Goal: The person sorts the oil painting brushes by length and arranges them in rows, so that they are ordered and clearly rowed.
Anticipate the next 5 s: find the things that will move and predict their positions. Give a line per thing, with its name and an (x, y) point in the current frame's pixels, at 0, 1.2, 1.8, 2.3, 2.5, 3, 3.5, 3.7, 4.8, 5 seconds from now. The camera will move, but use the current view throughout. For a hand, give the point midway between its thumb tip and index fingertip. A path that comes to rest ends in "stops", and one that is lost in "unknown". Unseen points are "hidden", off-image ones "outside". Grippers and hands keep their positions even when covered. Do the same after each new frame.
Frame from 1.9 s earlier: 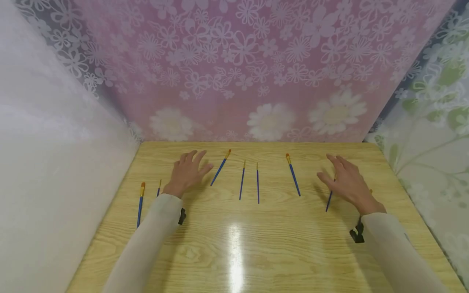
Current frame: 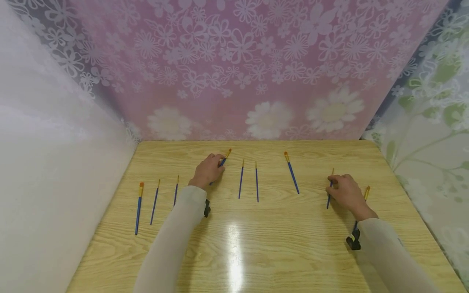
blue flat-tip paintbrush: (221, 164) (222, 165) (220, 160) (213, 162) stops
left hand: (231, 162) (227, 164) (226, 160) (218, 159) (216, 159) (215, 159) (215, 160) (210, 161) (184, 180) (183, 185)

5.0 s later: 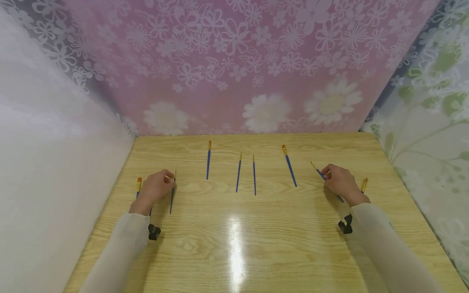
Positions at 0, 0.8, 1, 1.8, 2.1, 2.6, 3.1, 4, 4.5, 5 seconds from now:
thin blue paintbrush: (173, 192) (172, 192) (171, 192) (173, 189) (173, 190) (182, 195) (195, 203) (204, 209) stops
left hand: (180, 180) (181, 183) (182, 184) (183, 187) (182, 188) (192, 187) (204, 192) (213, 201) (214, 202) (214, 198)

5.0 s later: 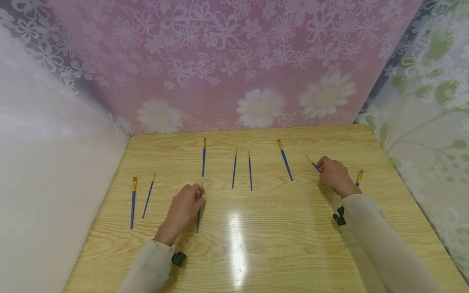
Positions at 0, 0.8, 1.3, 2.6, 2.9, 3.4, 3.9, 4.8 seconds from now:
thin blue paintbrush: (234, 168) (234, 168) (235, 169) (231, 166) (229, 168) (227, 168) (218, 173) (208, 197)
left hand: (210, 195) (233, 173) (240, 164) (237, 164) (235, 165) (235, 167) (228, 167) (217, 191)

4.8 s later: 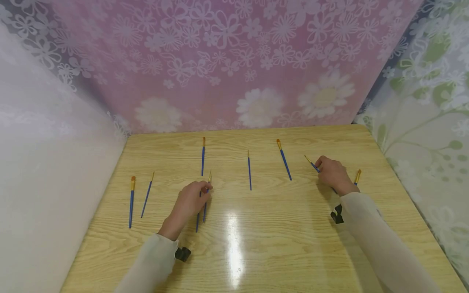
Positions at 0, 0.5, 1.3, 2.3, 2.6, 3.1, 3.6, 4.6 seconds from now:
thin blue paintbrush: (207, 196) (208, 206) (208, 204) (210, 199) stops
left hand: (216, 190) (216, 200) (216, 201) (219, 191) (227, 181) (241, 169) (247, 162) (254, 163)

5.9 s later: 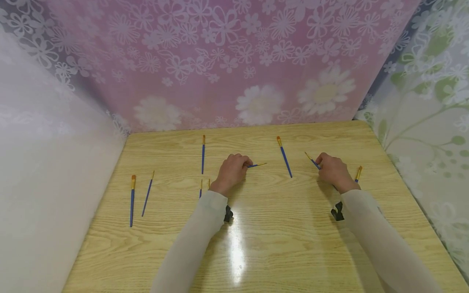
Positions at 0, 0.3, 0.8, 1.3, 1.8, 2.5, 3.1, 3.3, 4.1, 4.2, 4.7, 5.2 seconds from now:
thin blue paintbrush: (248, 167) (248, 167) (240, 165) (232, 178) (224, 192) (218, 204) stops
left hand: (255, 165) (255, 166) (251, 164) (242, 171) (233, 185) (226, 198) (225, 199) (224, 198) (182, 184) (175, 182) (152, 186) (154, 186)

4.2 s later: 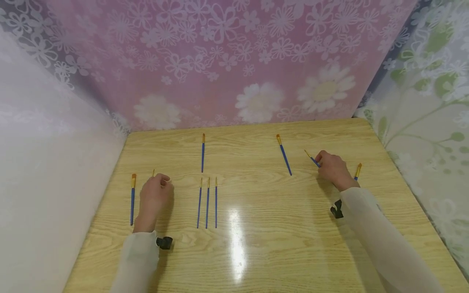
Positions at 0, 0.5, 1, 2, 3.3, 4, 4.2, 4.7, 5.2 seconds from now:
thin blue paintbrush: (149, 191) (149, 191) (148, 190) (156, 187) (186, 202) (189, 203) stops
left hand: (174, 181) (152, 185) (154, 185) (165, 183) (195, 192) (198, 195) (198, 195) (197, 194) (178, 190)

